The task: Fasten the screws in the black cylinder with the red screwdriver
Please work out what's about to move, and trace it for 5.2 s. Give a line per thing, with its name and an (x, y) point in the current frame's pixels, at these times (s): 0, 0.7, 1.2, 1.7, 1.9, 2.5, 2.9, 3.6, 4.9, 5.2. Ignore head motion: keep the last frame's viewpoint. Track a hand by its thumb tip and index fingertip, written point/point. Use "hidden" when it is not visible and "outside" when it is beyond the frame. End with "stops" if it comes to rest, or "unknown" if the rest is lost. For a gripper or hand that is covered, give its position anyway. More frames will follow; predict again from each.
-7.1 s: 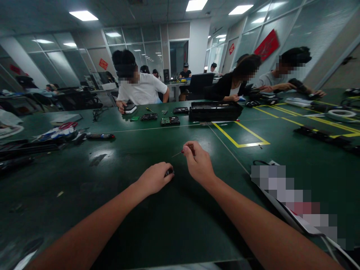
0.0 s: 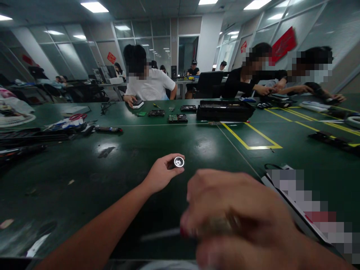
red screwdriver: (194, 229) (194, 156) (191, 158) (190, 159) (190, 158) (189, 159) (194, 155) (191, 154) (189, 153) (195, 153)
black cylinder: (177, 163) (173, 163) (172, 163) (171, 164) (170, 163) (169, 162) (171, 161) (171, 162) (170, 162) (171, 164)
left hand: (184, 170)/(184, 158) (180, 170)/(181, 158) (177, 169)/(179, 158) (175, 168)/(178, 158) (175, 168)/(178, 157) (174, 166)/(176, 155) (174, 166)/(178, 154) (175, 168)/(178, 155) stops
right hand: (198, 242)/(186, 218) (193, 154)/(191, 157) (197, 152)/(192, 151) (192, 150)/(189, 155) (194, 153)/(189, 147) (194, 152)/(189, 155) (200, 143)/(196, 151) (195, 148)/(192, 150) (193, 149)/(193, 149) (200, 143)/(199, 149)

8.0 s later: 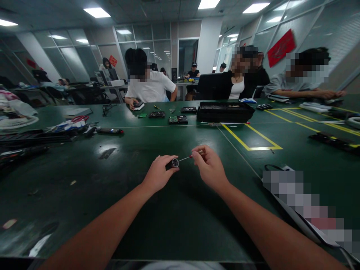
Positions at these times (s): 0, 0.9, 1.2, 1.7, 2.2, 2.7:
red screwdriver: (192, 156) (193, 153) (195, 154) (192, 156) (198, 148) (198, 146)
black cylinder: (173, 164) (172, 163) (171, 164) (172, 166) (165, 153) (179, 161)
left hand: (177, 168)/(178, 157) (176, 167)/(178, 155) (176, 168)/(178, 157) (177, 170)/(179, 159) (169, 155)/(169, 148) (185, 165)/(184, 164)
right hand: (193, 152)/(192, 154) (198, 146)/(195, 150) (201, 145)/(199, 150) (195, 150)/(193, 154) (198, 148)/(195, 144) (199, 147)/(195, 143)

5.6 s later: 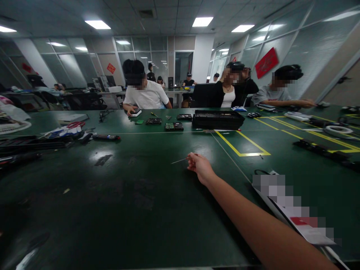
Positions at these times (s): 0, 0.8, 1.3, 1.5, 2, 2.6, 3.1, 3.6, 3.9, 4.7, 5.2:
red screwdriver: (186, 159) (186, 159) (187, 160) (188, 163) (194, 160) (187, 157) (186, 160) (186, 162) (186, 163) (185, 162) (188, 158)
black cylinder: hidden hidden hidden (126, 148) (170, 167) stops
right hand: (189, 153)/(189, 157) (189, 153)/(189, 157) (189, 151)/(189, 157) (189, 150)/(191, 160) (197, 145)/(195, 153) (190, 152)/(187, 154) (187, 156)/(185, 158) (189, 155)/(185, 152) (187, 154)/(183, 156) (185, 158)/(183, 156) (193, 149)/(190, 154)

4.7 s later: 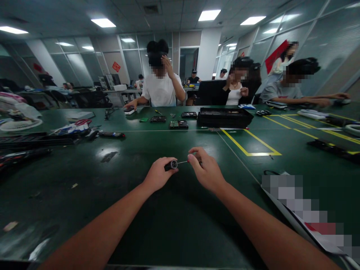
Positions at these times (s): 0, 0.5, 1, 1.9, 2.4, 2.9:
red screwdriver: (190, 160) (193, 157) (193, 157) (196, 152) stops
black cylinder: (172, 165) (173, 164) (173, 166) (170, 162) (171, 166) (180, 172)
left hand: (176, 170)/(178, 161) (177, 168)/(178, 159) (177, 170)/(179, 161) (176, 166)/(175, 158) (182, 168)/(179, 168) (182, 177)/(182, 174)
right hand: (191, 156)/(187, 154) (199, 147)/(195, 152) (197, 148)/(194, 152) (199, 149)/(196, 149) stops

